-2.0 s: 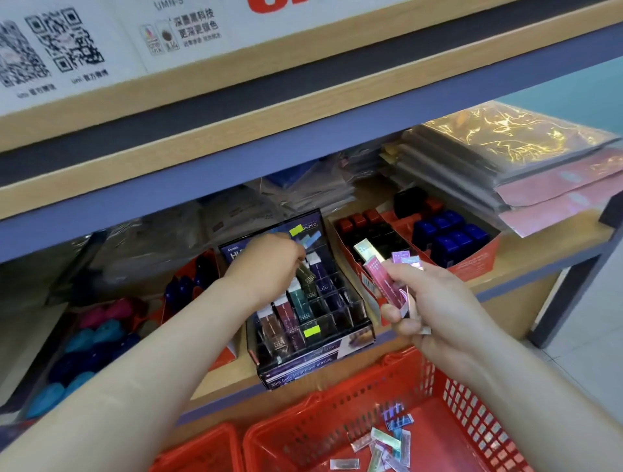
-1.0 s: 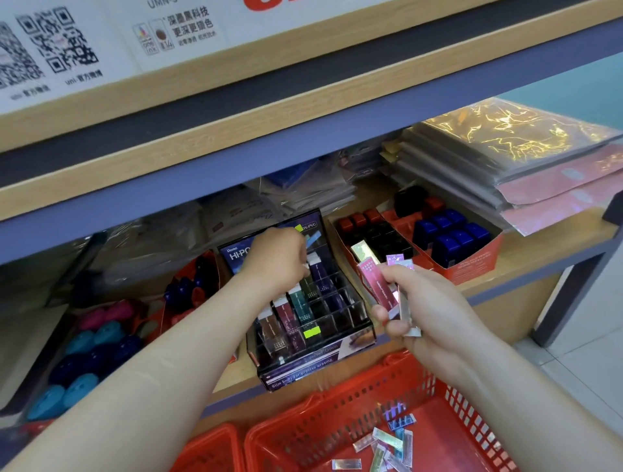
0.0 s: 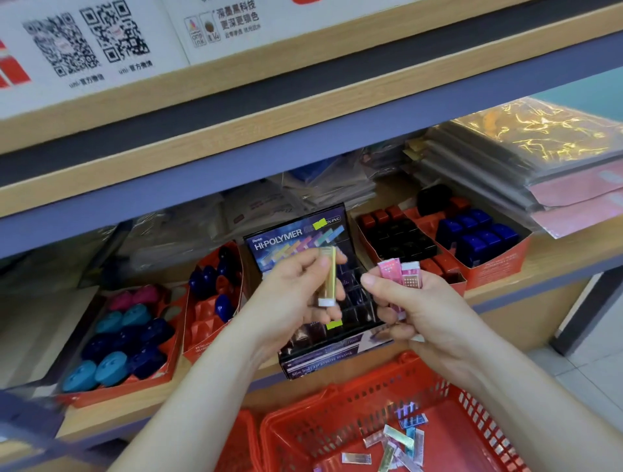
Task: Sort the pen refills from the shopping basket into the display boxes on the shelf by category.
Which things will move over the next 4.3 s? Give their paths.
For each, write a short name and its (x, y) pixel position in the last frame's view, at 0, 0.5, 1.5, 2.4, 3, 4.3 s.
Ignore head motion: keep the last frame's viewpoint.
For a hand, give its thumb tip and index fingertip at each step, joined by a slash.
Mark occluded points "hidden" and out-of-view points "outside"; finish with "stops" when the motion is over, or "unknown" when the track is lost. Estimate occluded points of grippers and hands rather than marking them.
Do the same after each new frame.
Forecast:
bunch of pink and gold refill cases: (400, 278) (382, 295) (395, 288) (399, 283) (396, 282) (386, 289)
gold refill case: (327, 276) (312, 299) (324, 266) (328, 267) hidden (330, 281)
pink refill case: hidden hidden (385, 286) (384, 283) (377, 282) (312, 315)
pink refill case: hidden hidden hidden (401, 280) (401, 281) (374, 287)
pink refill case: hidden hidden hidden (418, 274) (418, 275) (403, 285)
left hand: (327, 258)/(348, 265) (293, 301)/(294, 289) (322, 249)/(321, 242) (330, 250)/(331, 246) (329, 266)/(328, 260) (312, 291)/(312, 280)
right hand: (357, 283)/(361, 280) (352, 303)/(347, 298) (372, 277)/(369, 285) (377, 283)/(386, 286) (371, 284)/(378, 288) (362, 289)/(366, 289)

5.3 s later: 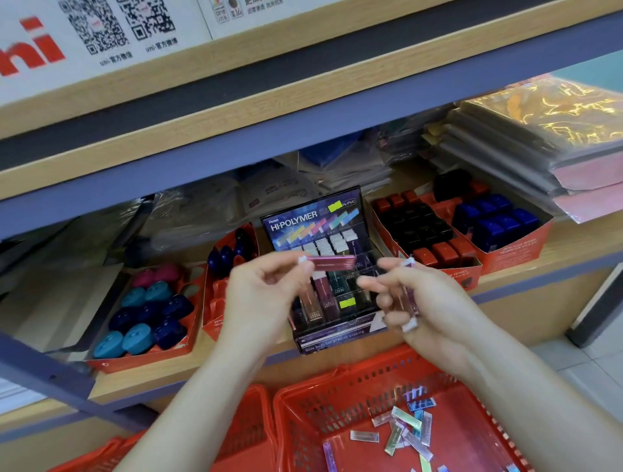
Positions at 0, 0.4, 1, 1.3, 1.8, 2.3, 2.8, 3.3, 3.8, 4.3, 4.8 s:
bunch of pink and gold refill cases: (408, 295) (406, 287) (401, 286) (393, 287) (369, 301) hidden hidden hidden hidden hidden hidden
pink refill case: (328, 263) (312, 283) (326, 295) (327, 297) hidden hidden hidden hidden hidden hidden hidden
pink refill case: (415, 273) (414, 276) (407, 283) (392, 284) (361, 305) (338, 305) (319, 285) (327, 300) stops
copper refill case: hidden (399, 293) (394, 291) (390, 291) (383, 291) (375, 292) (403, 284) (379, 276) (367, 274) (297, 278) (271, 265)
left hand: (308, 263)/(313, 254) (305, 267)/(306, 267) (321, 280)/(315, 279) (323, 290)/(316, 277) (361, 318)/(350, 280) (334, 290)/(334, 285) (314, 268)/(313, 262) (325, 295)/(317, 286) (322, 283)/(327, 264) (277, 276)/(284, 269) (251, 256)/(256, 253)
right hand: (373, 284)/(371, 262) (381, 275)/(373, 262) (388, 259)/(361, 262) (376, 253)/(352, 252) (341, 300)/(341, 269) (329, 313)/(335, 265) (390, 264)/(371, 260) (385, 263)/(376, 258) (381, 276)/(380, 265) (359, 281)/(351, 289) (370, 296)/(358, 267)

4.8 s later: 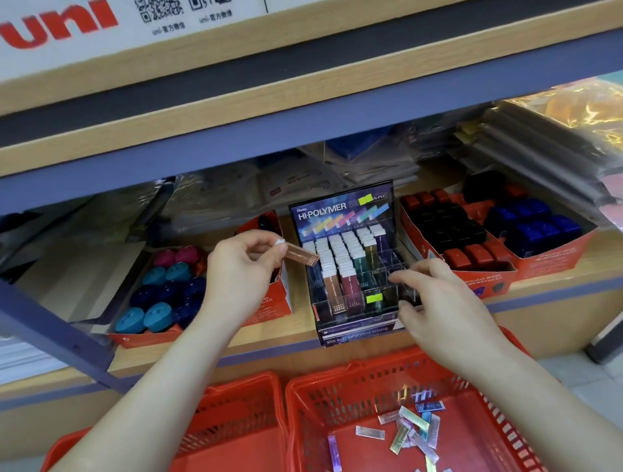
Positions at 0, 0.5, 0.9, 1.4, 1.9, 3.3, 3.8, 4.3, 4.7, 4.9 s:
copper refill case: (298, 254) (336, 295) (334, 290) (332, 286) (332, 286) (332, 286) (332, 286) (332, 286) (332, 286) hidden
bunch of multicolored refill cases: hidden hidden hidden hidden hidden (381, 440) (405, 418) (405, 416) (402, 353) (401, 335)
left hand: (282, 243)/(287, 240) (334, 282)/(328, 278) (334, 285)/(326, 268) (392, 453)/(393, 451) outside (369, 413)/(371, 424) unknown
right hand: (400, 293)/(388, 263) (399, 292)/(386, 269) (411, 289)/(394, 260) (507, 450)/(490, 437) outside (421, 466)/(412, 456) (406, 412)/(383, 407) (392, 383)/(371, 395) (390, 326)/(377, 334) (383, 348)/(373, 334)

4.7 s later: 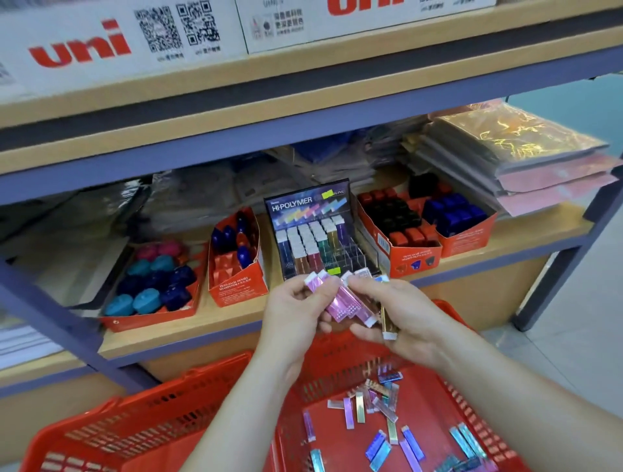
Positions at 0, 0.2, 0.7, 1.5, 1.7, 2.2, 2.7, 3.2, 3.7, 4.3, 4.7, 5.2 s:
bunch of multicolored refill cases: (352, 300) (352, 287) (374, 255) (366, 259) (364, 263) (381, 258) (378, 261) (377, 266) (381, 264) (379, 260) (400, 263) (423, 249)
pink refill case: (325, 297) (324, 291) (310, 251) (321, 268) hidden hidden hidden hidden hidden hidden hidden hidden
pink refill case: hidden hidden (353, 252) (345, 256) (337, 256) (316, 262) (320, 267) hidden hidden hidden hidden hidden
pink refill case: hidden hidden hidden hidden hidden (365, 254) (358, 260) (323, 253) (310, 253) (317, 260) (322, 265) (322, 265)
magenta refill case: hidden hidden hidden hidden hidden hidden hidden hidden hidden (351, 267) (303, 218) (355, 219)
magenta refill case: hidden hidden hidden hidden hidden hidden hidden hidden hidden (364, 241) (384, 251) (404, 235)
left hand: (332, 279)/(333, 287) (328, 272)/(328, 274) (304, 239)/(305, 234) (322, 233)/(329, 241) (329, 243)/(326, 236) (312, 244)/(312, 233) (321, 249)/(321, 243) (311, 244)/(310, 241) (308, 242)/(309, 231) (356, 260)/(347, 245) (294, 211)/(299, 203) (347, 208)/(352, 206)
right hand: (343, 279)/(334, 289) (337, 293)/(331, 288) (356, 256)/(355, 253) (348, 258)/(348, 252) (343, 255)/(340, 254) (360, 240)/(351, 249) (355, 247)/(353, 252) (358, 243)/(353, 253) (362, 251)/(357, 253) (351, 246)/(351, 256) (380, 249)/(370, 254) (405, 244)/(403, 239)

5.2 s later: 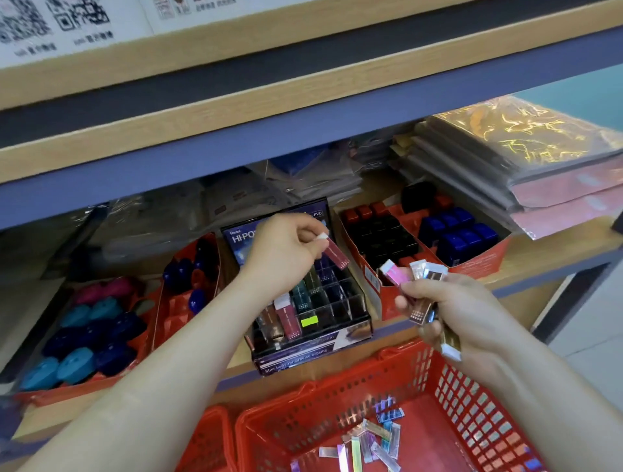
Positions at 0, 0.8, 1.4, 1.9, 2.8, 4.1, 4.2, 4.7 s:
bunch of multicolored refill cases: (422, 295) (433, 281) (420, 287) (429, 295) (415, 294) (375, 287) (377, 286) (353, 294)
magenta refill case: (333, 252) (334, 248) (347, 282) hidden hidden hidden hidden hidden
magenta refill case: (396, 275) (402, 260) (391, 273) (350, 262) (346, 282) (348, 288) (348, 288) hidden
copper refill case: hidden hidden hidden hidden hidden (285, 263) (292, 262) (246, 298)
left hand: (323, 238)/(329, 237) (329, 228)/(336, 228) (352, 261)/(353, 250) (348, 245)/(347, 242) (354, 260)/(347, 255) (278, 252)/(277, 249) (284, 249)/(284, 245) (233, 285)/(238, 277)
right hand: (398, 287)/(394, 282) (401, 270)/(400, 265) (390, 280)/(386, 280) (412, 256)/(391, 267) (400, 273)/(382, 278) (358, 266)/(347, 278) (362, 265)/(350, 278) (331, 292)/(324, 287)

